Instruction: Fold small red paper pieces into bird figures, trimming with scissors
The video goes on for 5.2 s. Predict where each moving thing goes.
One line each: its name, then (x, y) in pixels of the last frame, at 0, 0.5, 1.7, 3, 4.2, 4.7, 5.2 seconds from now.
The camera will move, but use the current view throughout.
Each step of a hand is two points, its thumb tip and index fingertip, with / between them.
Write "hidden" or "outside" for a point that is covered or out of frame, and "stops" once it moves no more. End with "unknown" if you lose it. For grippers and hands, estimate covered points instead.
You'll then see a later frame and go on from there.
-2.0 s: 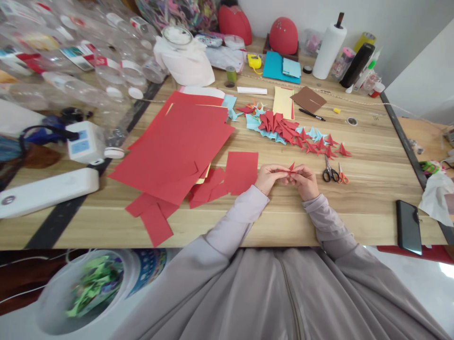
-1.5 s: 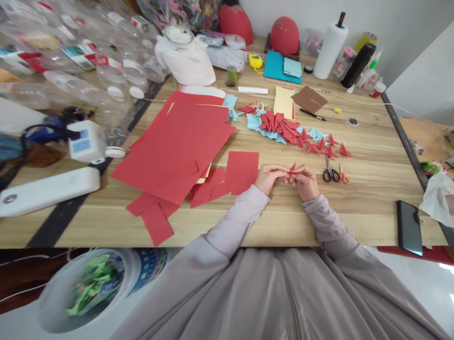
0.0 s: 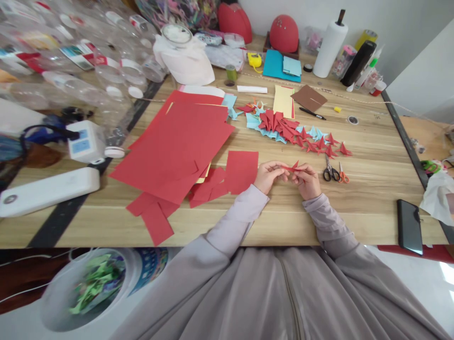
left hand: (286, 170)/(288, 168) (286, 169)/(287, 167) (289, 166)/(288, 168) (292, 179)/(287, 171) (287, 165)/(287, 169) (293, 171)/(288, 175) (294, 175)/(291, 176)
right hand: (294, 172)/(297, 171) (293, 173)/(297, 172) (292, 175)/(293, 174) (291, 179)/(294, 173) (294, 172)/(294, 176) stops

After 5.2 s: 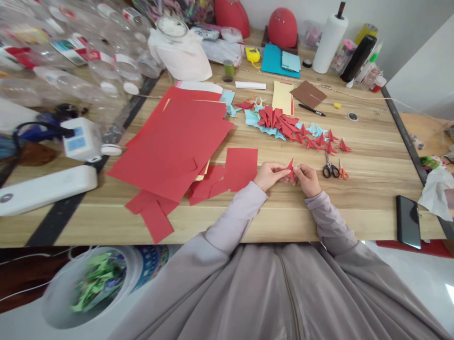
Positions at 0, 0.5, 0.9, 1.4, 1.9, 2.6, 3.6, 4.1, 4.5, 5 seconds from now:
left hand: (294, 172)/(290, 172) (294, 172)/(290, 174) (294, 172)/(290, 174) (294, 172)/(290, 174) (292, 170)/(289, 169) (290, 167)/(288, 170) (286, 160)/(286, 171) (287, 162)/(287, 171) (290, 164)/(284, 170) (285, 159)/(285, 169)

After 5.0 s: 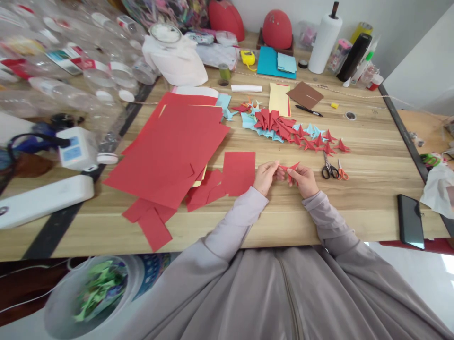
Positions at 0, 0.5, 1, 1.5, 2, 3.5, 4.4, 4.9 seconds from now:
left hand: (283, 162)/(283, 172) (289, 168)/(285, 174) (278, 159)/(283, 172) (289, 170)/(284, 173) (274, 158)/(275, 168) (288, 172)/(283, 170) stops

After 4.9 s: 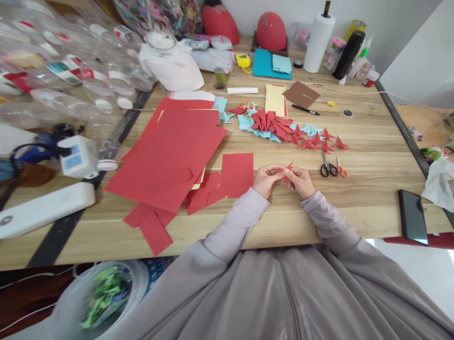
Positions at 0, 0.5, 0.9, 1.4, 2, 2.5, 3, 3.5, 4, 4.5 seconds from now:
left hand: (288, 174)/(285, 170) (283, 168)/(284, 163) (280, 164)/(279, 164) (286, 169)/(283, 167) (287, 172)/(285, 167) (287, 173)/(284, 169) (288, 173)/(284, 172) (289, 176)/(285, 173) stops
right hand: (285, 169)/(287, 181) (288, 166)/(290, 179) (291, 163)/(292, 177) (295, 165)/(292, 176) (287, 170)/(288, 169) (286, 172)/(288, 168) (286, 174)/(288, 170) (288, 177)/(289, 175) stops

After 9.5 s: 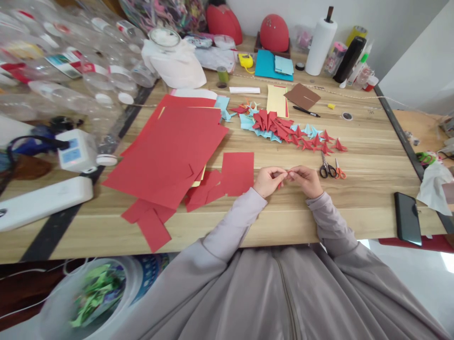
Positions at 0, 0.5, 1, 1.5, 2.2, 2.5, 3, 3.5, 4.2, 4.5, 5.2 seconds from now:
left hand: (292, 174)/(288, 176) (284, 174)/(286, 177) (284, 176)/(285, 179) (284, 175)/(283, 179) (285, 176)/(287, 174) (283, 175)/(284, 177) (283, 176)/(284, 172) (286, 177)/(287, 176) (283, 178)/(284, 179) (282, 175)/(283, 178) (286, 180)/(283, 184)

